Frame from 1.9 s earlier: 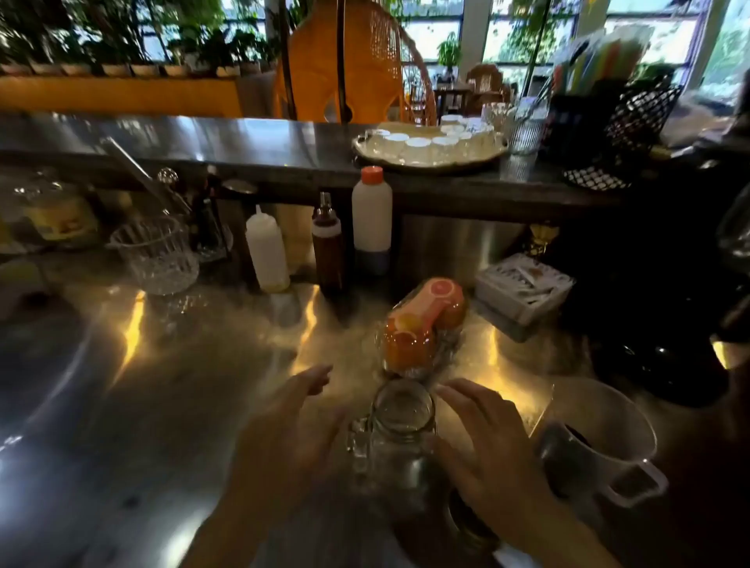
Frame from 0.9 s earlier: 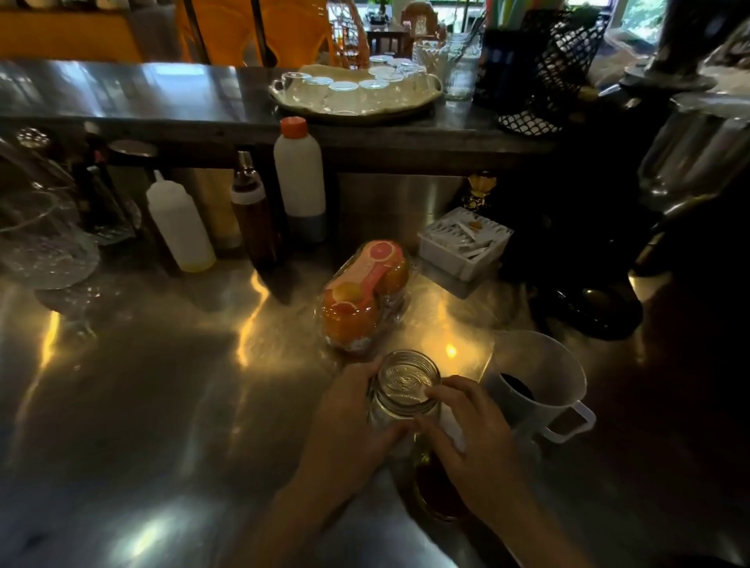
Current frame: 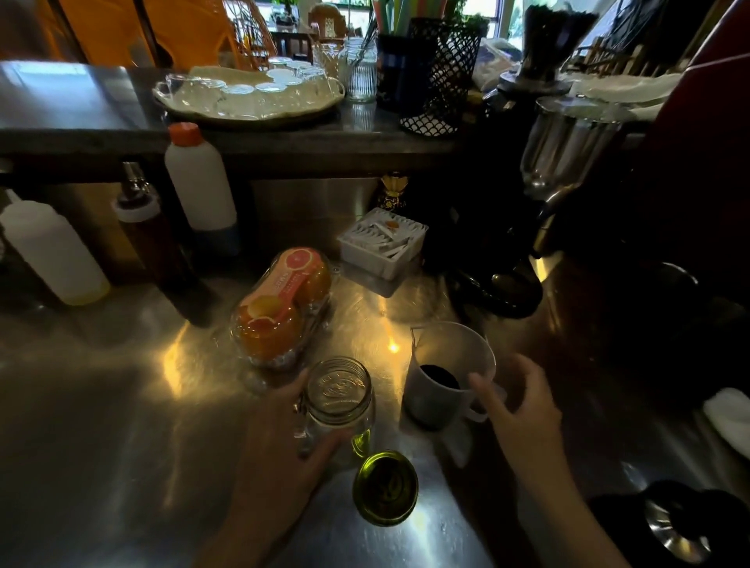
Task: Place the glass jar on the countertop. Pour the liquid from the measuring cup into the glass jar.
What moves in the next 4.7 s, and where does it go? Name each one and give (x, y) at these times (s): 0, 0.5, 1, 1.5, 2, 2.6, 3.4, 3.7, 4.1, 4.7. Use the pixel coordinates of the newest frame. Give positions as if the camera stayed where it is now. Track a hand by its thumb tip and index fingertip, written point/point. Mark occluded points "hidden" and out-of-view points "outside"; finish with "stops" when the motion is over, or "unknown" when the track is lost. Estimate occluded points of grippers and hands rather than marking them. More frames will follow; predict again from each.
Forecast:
clear plastic measuring cup: (446, 376) (440, 377) (464, 366) (421, 333) (364, 326) (337, 336) (325, 318) (321, 319) (315, 325) (311, 323)
left hand: (352, 435)/(311, 367) (354, 434)/(314, 364) (352, 431)/(311, 367) (358, 431)/(327, 366) stops
right hand: (467, 378)/(494, 358) (472, 388)/(475, 393) (510, 339)/(495, 336) (433, 289)/(435, 286) (345, 296)/(362, 283) (310, 345)/(327, 322) (308, 349)/(321, 321) (309, 350)/(322, 322) (301, 365)/(319, 336) (308, 361)/(327, 332)

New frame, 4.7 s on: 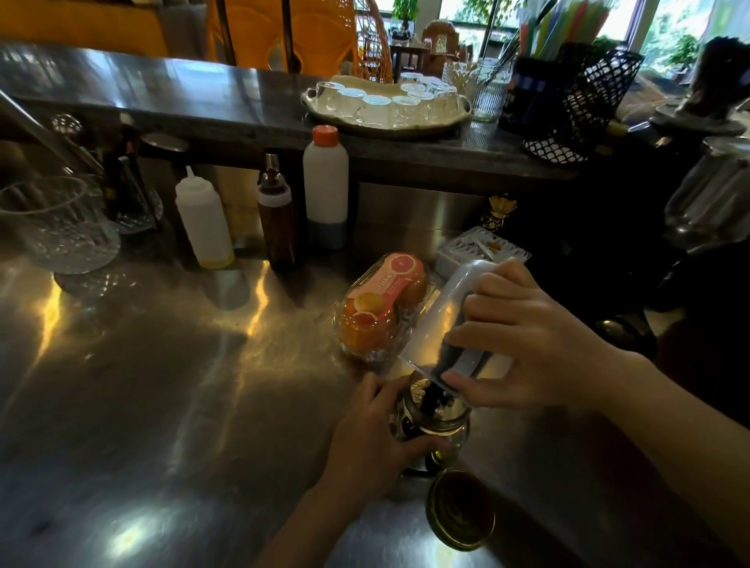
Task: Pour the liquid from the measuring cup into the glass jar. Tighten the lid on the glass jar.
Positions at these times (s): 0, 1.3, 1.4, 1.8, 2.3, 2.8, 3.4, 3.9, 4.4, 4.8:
clear plastic measuring cup: (457, 331) (460, 353) (463, 353) (527, 343) (535, 389) (556, 391) stops
gold metal jar lid: (461, 509) (461, 509) (461, 509) (461, 509) (461, 509) (461, 509) (462, 510) (484, 497) (453, 401) (441, 395)
right hand: (436, 366)/(451, 342) (441, 403)/(459, 380) (443, 401)/(467, 377) (537, 349)/(540, 342) (533, 405)/(548, 383) (567, 401)/(595, 393) (441, 538)/(457, 483) (463, 524)/(471, 472) (434, 433)/(449, 377) (430, 426)/(431, 369)

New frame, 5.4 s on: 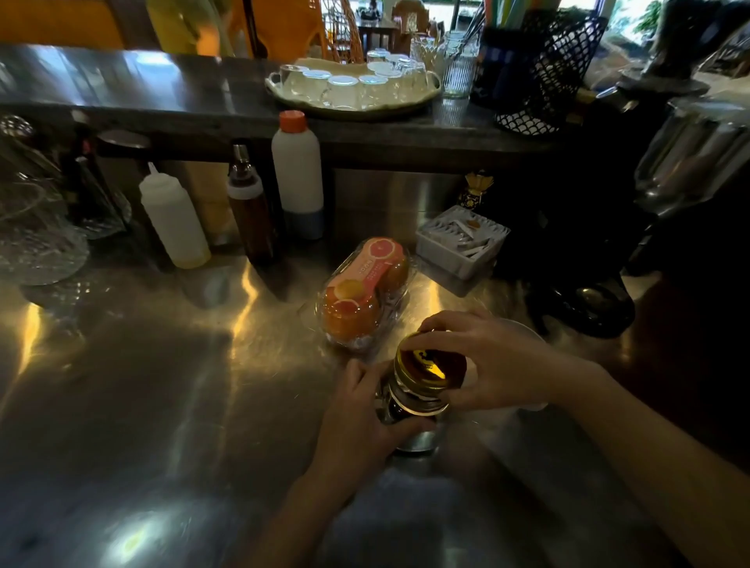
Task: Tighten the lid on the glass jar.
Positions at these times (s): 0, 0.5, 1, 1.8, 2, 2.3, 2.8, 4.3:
gold metal jar lid: (430, 362) (425, 374) (422, 377) (425, 371) (421, 377) (420, 374) (421, 378) (416, 391)
left hand: (433, 425)/(403, 359) (436, 427)/(410, 360) (434, 425)/(404, 355) (434, 425)/(407, 357) (434, 425)/(404, 355) (438, 425)/(406, 353) (437, 427)/(406, 355) (421, 435)/(409, 366)
right hand: (433, 396)/(400, 340) (438, 406)/(387, 351) (426, 404)/(380, 348) (433, 391)/(380, 337) (431, 398)/(373, 348) (408, 412)/(389, 341) (416, 410)/(378, 332) (393, 426)/(388, 361)

